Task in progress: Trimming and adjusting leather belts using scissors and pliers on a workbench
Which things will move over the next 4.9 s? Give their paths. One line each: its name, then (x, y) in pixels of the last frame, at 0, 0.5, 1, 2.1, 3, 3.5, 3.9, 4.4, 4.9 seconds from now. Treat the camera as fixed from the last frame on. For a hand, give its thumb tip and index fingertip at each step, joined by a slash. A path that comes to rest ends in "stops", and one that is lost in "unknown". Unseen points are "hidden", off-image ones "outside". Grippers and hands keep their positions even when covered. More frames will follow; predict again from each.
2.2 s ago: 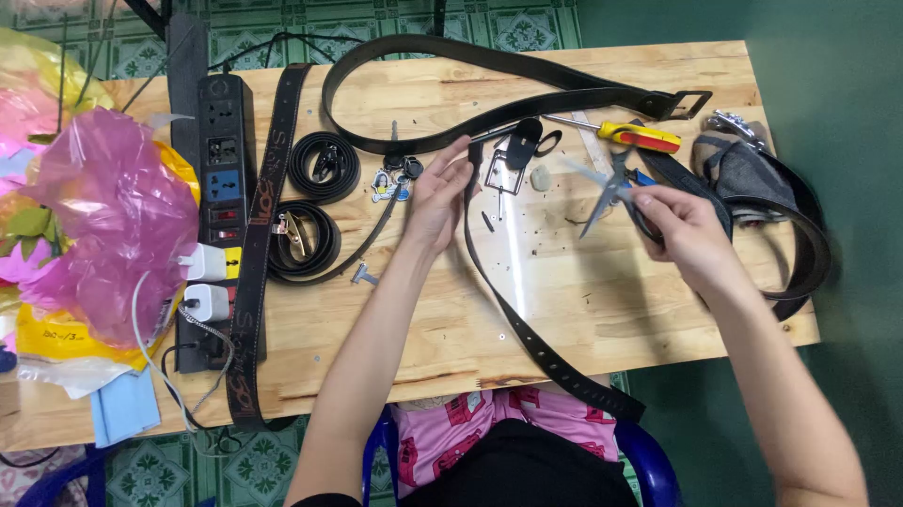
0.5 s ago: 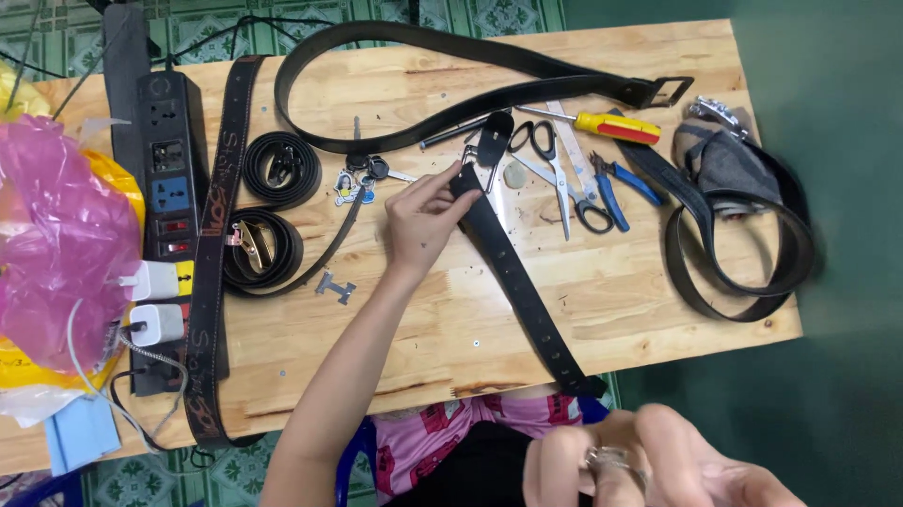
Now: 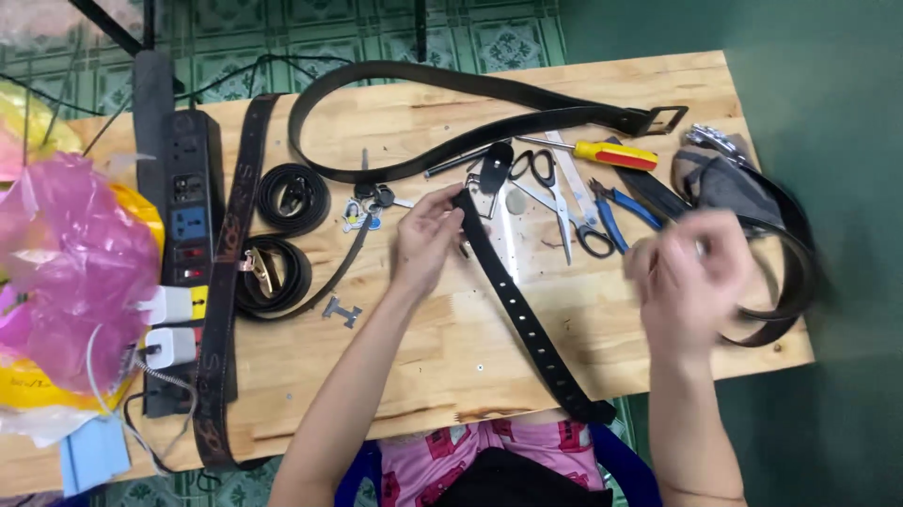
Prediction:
black belt strap with punched holes: (518, 310) (501, 334) (482, 327) (471, 357) (476, 347) (498, 338) stops
blue-handled cutting pliers: (617, 210) (608, 205) (640, 185) (547, 191) (544, 197) (522, 219) stops
left hand: (465, 215)/(464, 189) (474, 234)/(475, 206) (422, 190)/(420, 182) (502, 239)/(501, 226) (499, 230)/(488, 232) (483, 217)/(480, 212) (482, 213)/(482, 211) (483, 214)/(481, 213) (478, 214)/(473, 212)
right hand: (660, 229)/(674, 250) (611, 241)/(625, 226) (654, 208)/(648, 191) (513, 207)/(519, 195) (503, 211)/(516, 189) (512, 220)/(523, 207) (516, 215)/(520, 195) (504, 215)/(522, 205) (506, 218)/(521, 198)

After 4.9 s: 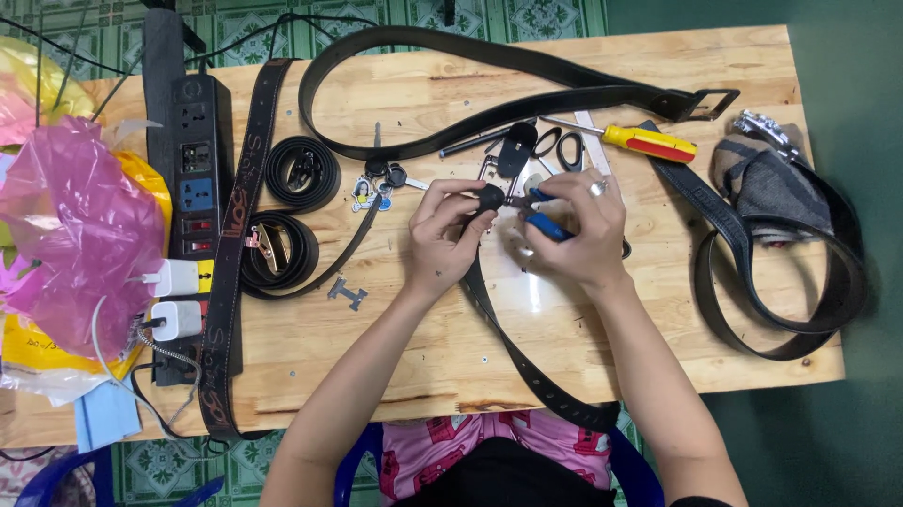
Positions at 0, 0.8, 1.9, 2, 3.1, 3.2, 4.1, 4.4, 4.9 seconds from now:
right hand: (521, 212)/(538, 192) (510, 225)/(523, 198) (512, 229)/(526, 202) (511, 231)/(525, 205) (523, 215)/(539, 193) (519, 214)/(540, 195) (521, 218)/(536, 198) (523, 218)/(537, 202) (527, 216)/(547, 193)

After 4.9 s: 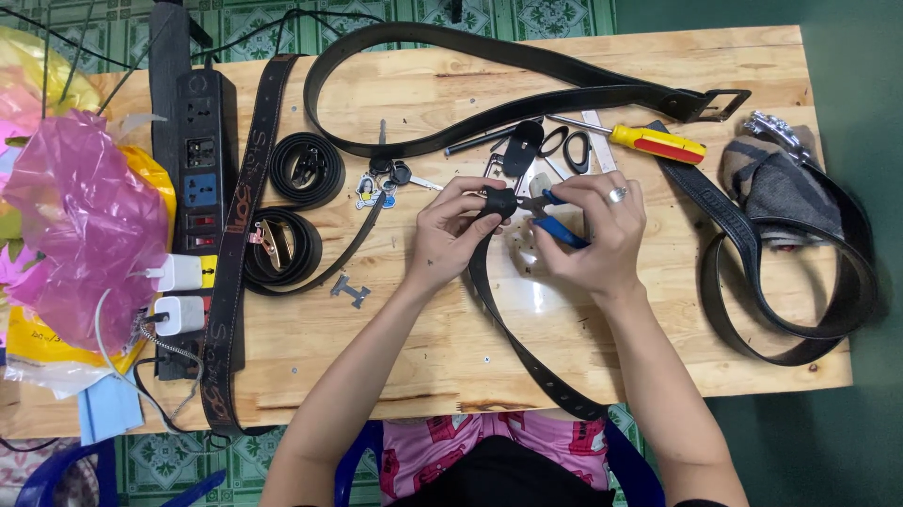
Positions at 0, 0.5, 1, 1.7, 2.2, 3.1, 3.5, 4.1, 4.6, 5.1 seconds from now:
blue-handled cutting pliers: (552, 213) (548, 216) (554, 208) (551, 208) (550, 207) (573, 196) (564, 197) (557, 210) (551, 218) (550, 218)
left hand: (500, 213)/(503, 206) (499, 210)/(499, 210) (501, 209)/(503, 204) (497, 209)/(497, 196) (492, 207)/(494, 207) (529, 234)/(520, 220) (534, 241)/(518, 235) (507, 215)/(500, 199) stops

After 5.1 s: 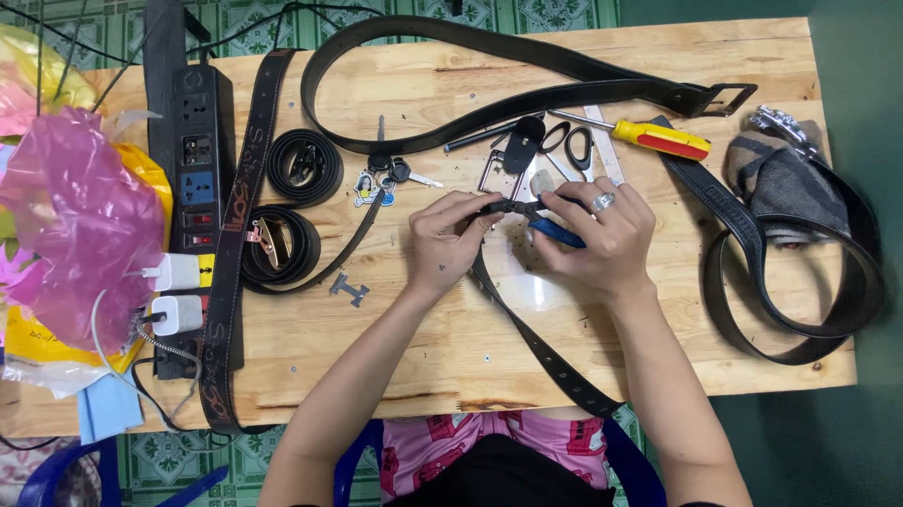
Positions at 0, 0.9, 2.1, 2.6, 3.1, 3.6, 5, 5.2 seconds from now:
black belt strap with punched holes: (512, 318) (512, 323) (507, 325) (501, 328) (512, 324) (520, 324) (532, 323) (533, 323)
blue-handled cutting pliers: (550, 217) (558, 218) (559, 224) (560, 200) (545, 210) (545, 216) (548, 204) (546, 207)
left hand: (503, 209)/(502, 193) (509, 214)/(509, 192) (510, 223)/(516, 198) (501, 217)/(502, 177) (496, 215)/(491, 183) (500, 217)/(497, 187) (493, 212)/(481, 167) (493, 212)/(481, 171)
right hand: (533, 214)/(543, 199) (536, 216)/(546, 198) (535, 229)/(548, 209) (540, 201)/(546, 176) (522, 210)/(534, 185) (522, 208)/(532, 187) (529, 204)/(544, 174) (526, 209)/(539, 181)

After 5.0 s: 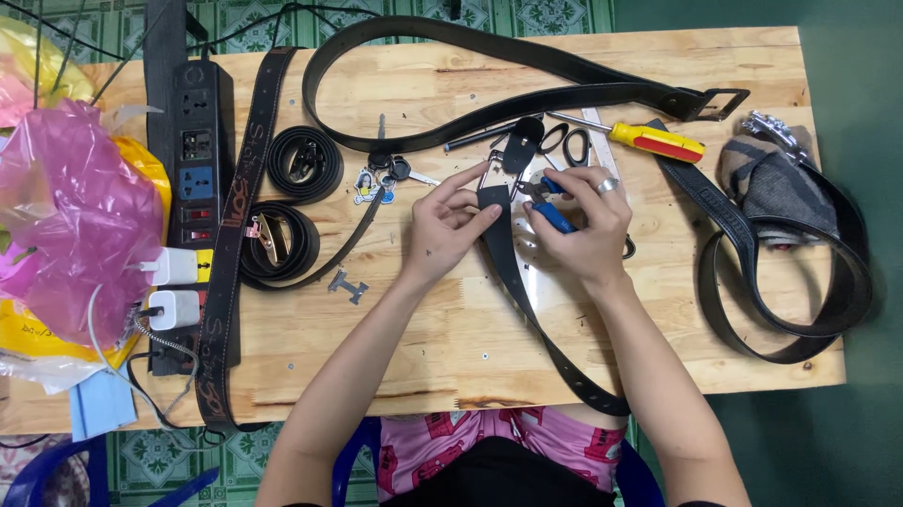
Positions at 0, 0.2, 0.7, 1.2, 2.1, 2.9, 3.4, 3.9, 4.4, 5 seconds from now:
black belt strap with punched holes: (532, 320) (533, 319) (534, 313) (534, 308) (530, 315) (549, 291) (552, 300) (554, 302) (552, 306) (541, 308)
blue-handled cutting pliers: (549, 201) (547, 204) (543, 208) (547, 202) (558, 208) (562, 194) (551, 203) (561, 202) (562, 199) (558, 218)
left hand: (494, 210)/(482, 166) (494, 210)/(483, 169) (492, 209)/(477, 167) (493, 204)/(501, 193) (483, 189)/(500, 197) (499, 208)/(497, 200) (489, 197)/(488, 177) (518, 233)/(498, 177) (510, 218)/(500, 189) (509, 215)/(511, 207)
right hand: (530, 202)/(545, 172) (527, 207)/(540, 179) (521, 207)/(537, 183) (528, 202)/(546, 174) (536, 205)/(545, 186) (510, 222)/(521, 198) (519, 229)/(528, 198) (515, 235)/(535, 196) (514, 227)/(539, 193) (502, 226)/(527, 204)

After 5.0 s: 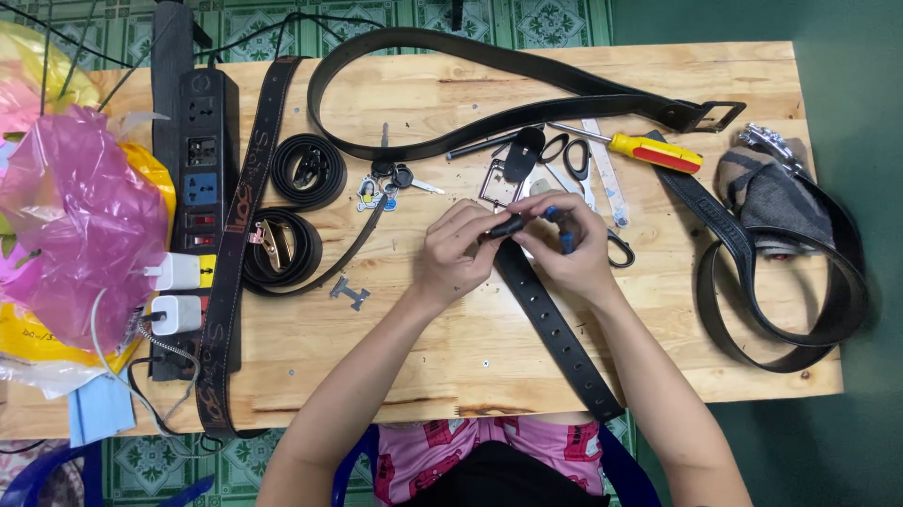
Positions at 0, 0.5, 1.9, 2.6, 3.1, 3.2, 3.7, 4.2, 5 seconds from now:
black belt strap with punched holes: (543, 315) (537, 327) (531, 320) (531, 324) stops
blue-handled cutting pliers: (560, 227) (561, 223) (524, 249) (524, 249) (524, 251) (525, 251) (529, 251) (532, 249) (537, 252)
left hand: (512, 224)/(514, 216) (513, 225)/(504, 192) (497, 206)/(503, 197) (500, 209)/(506, 200) (501, 208)/(507, 198) (501, 208)/(507, 198) (503, 210)/(512, 201) stops
right hand: (505, 235)/(529, 213) (516, 218)/(542, 215) (514, 244)/(509, 278) (515, 240)/(512, 276) (518, 244)/(513, 280) (519, 243)/(514, 279) (521, 239)/(511, 274) (521, 241)/(514, 272) (522, 244)/(526, 280)

